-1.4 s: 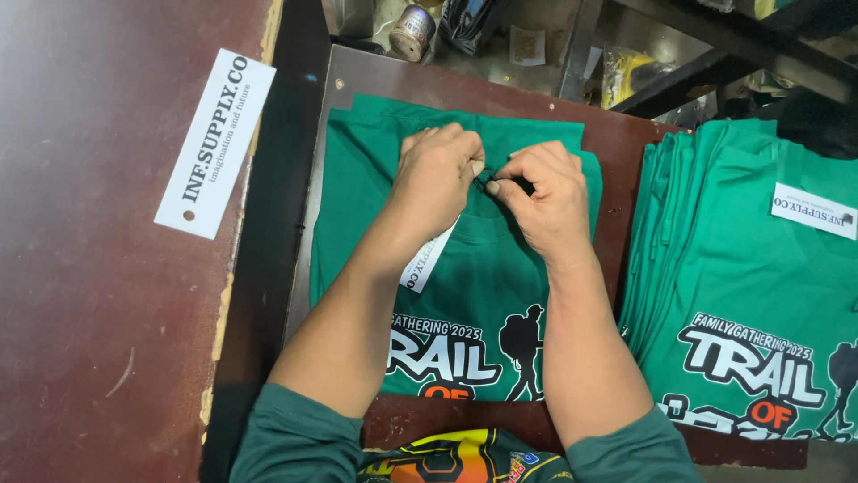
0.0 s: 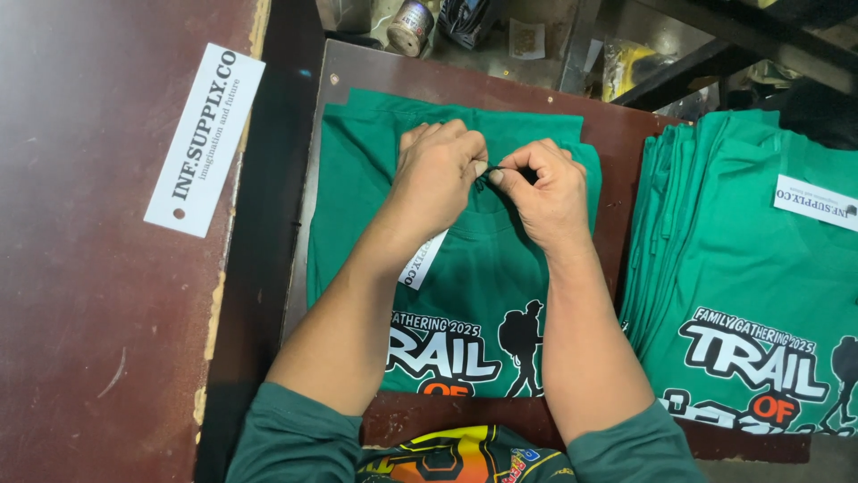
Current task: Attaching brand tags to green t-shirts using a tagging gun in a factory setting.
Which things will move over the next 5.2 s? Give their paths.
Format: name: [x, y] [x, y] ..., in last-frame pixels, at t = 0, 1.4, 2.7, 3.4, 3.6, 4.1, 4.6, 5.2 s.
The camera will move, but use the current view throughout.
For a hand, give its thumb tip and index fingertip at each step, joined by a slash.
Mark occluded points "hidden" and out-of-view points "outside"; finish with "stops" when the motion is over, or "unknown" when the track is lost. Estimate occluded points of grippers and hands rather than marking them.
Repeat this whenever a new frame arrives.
right hand: [491, 171]/[501, 171] [491, 171]/[497, 174] [489, 171]/[496, 177] [491, 172]/[503, 159] [491, 175]/[502, 157] [497, 172]/[502, 169] [495, 174]/[500, 161] [503, 171]/[509, 152]

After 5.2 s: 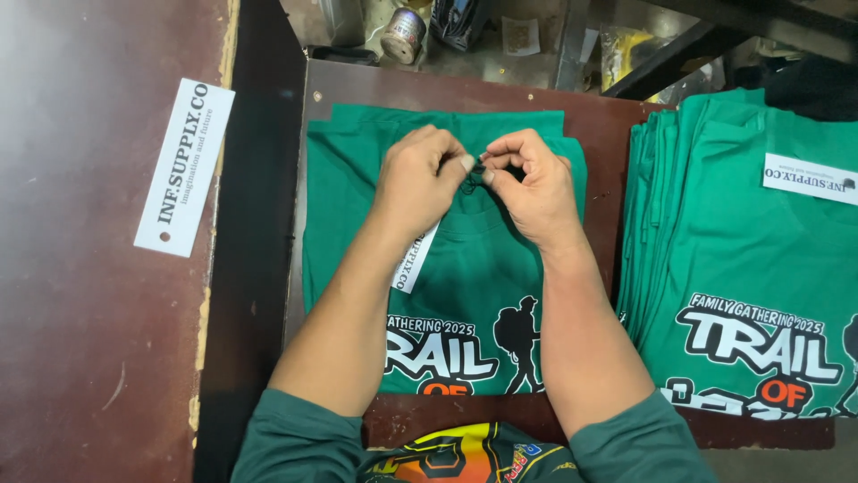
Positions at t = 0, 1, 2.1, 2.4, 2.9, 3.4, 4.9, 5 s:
right hand: [486, 172]/[489, 153] [484, 167]/[482, 168] stops

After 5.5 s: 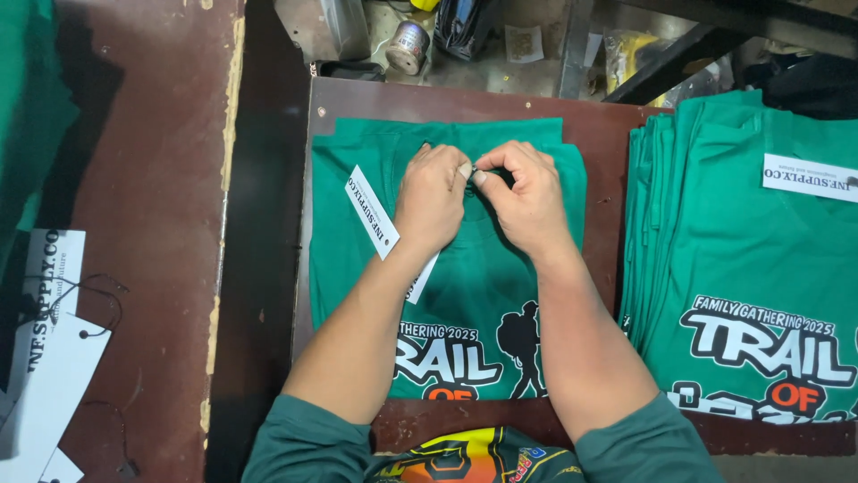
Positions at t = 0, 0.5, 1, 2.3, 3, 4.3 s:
folded green t-shirt: [456, 267] [456, 267] [456, 267] [455, 268] [456, 268] [453, 290]
white brand tag with string: [424, 271] [425, 273] [428, 267] [429, 273] [421, 278] [478, 443]
left hand: [467, 167]/[467, 174] [470, 165]/[470, 175] [473, 165]/[469, 182] [466, 161]/[457, 180] [469, 155]/[478, 149] [491, 352]/[475, 304]
right hand: [477, 175]/[479, 172] [473, 173]/[482, 178] [467, 178]/[479, 185] [475, 176]/[476, 178] [508, 156]/[502, 170] [706, 205]/[714, 215]

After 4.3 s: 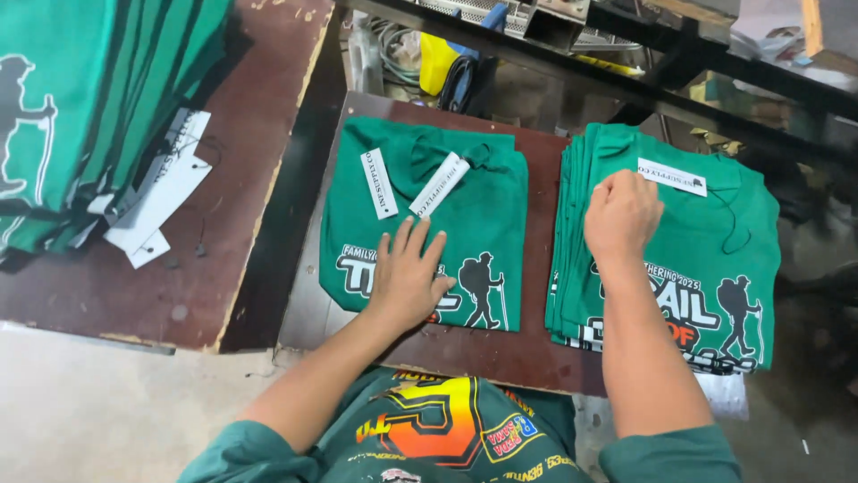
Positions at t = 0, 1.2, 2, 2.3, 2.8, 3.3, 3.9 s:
folded green t-shirt: [426, 225] [426, 226] [427, 221] [429, 253] [600, 178] [722, 255] [713, 249]
white brand tag: [379, 184] [374, 168] [199, 176] [199, 176] hidden hidden hidden
left hand: [450, 280]/[442, 236] [386, 193]/[357, 163] [382, 345]/[398, 338] [429, 277]/[435, 282] [579, 227]/[592, 235] [653, 195]/[673, 204] [684, 190]/[668, 174]
right hand: [605, 190]/[609, 196] [414, 295]/[423, 294] [436, 285]/[420, 278] [448, 319]/[438, 318] [710, 327]/[686, 307] [698, 354]/[695, 316] [680, 347]/[674, 327]

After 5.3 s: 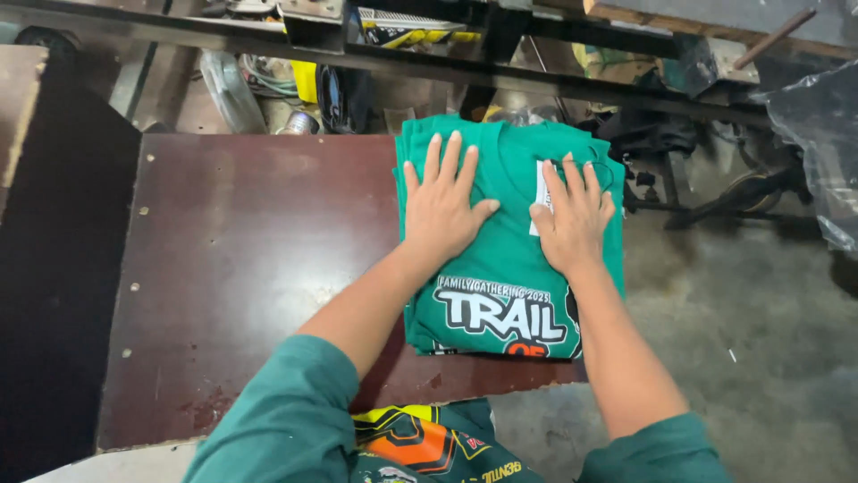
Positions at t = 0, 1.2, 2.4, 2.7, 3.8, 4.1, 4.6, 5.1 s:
stack of folded green t-shirts: hidden outside outside outside outside outside [151, 119] [246, 253]
left hand: [495, 207]/[474, 153] outside outside outside outside outside [133, 252]/[202, 224] [138, 237]/[192, 229]
right hand: [534, 201]/[547, 163] outside outside outside outside outside [59, 208]/[41, 184] [257, 349]/[244, 336]

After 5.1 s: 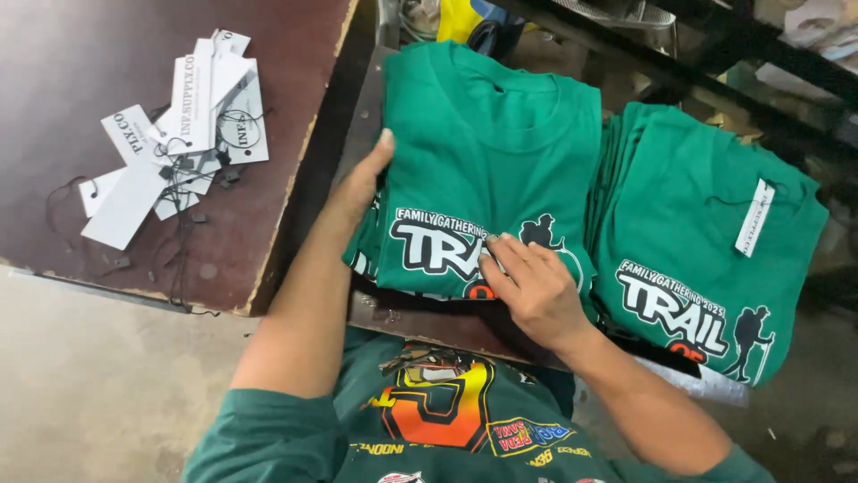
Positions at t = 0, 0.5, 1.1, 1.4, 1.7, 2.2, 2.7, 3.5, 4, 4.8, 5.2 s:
stack of folded green t-shirts: [480, 181] [477, 185] [471, 201] stops
white brand tag with black cord: hidden hidden hidden hidden hidden [157, 81] [156, 76] outside outside [443, 116] [435, 122]
pile of white brand tags: [181, 141] [181, 141] [181, 141] [181, 141] [192, 127] [183, 129] [192, 121] [175, 126] stops
left hand: [414, 135]/[431, 143] [403, 161]/[351, 101] [485, 159]/[459, 96] [316, 95]/[280, 50] [200, 99]/[139, 108] [122, 82]/[135, 81] [174, 109]/[133, 101] outside/[22, 15] outside [507, 157]/[492, 77] [506, 148]/[507, 145]
right hand: [496, 273]/[479, 257] [476, 306]/[475, 240] [540, 173]/[579, 134] [421, 140]/[425, 87] [248, 93]/[224, 52] [200, 71]/[174, 37] [244, 53]/[228, 30] [450, 130]/[438, 120] [362, 142]/[326, 76] [533, 148]/[523, 137] [539, 136]/[532, 127]

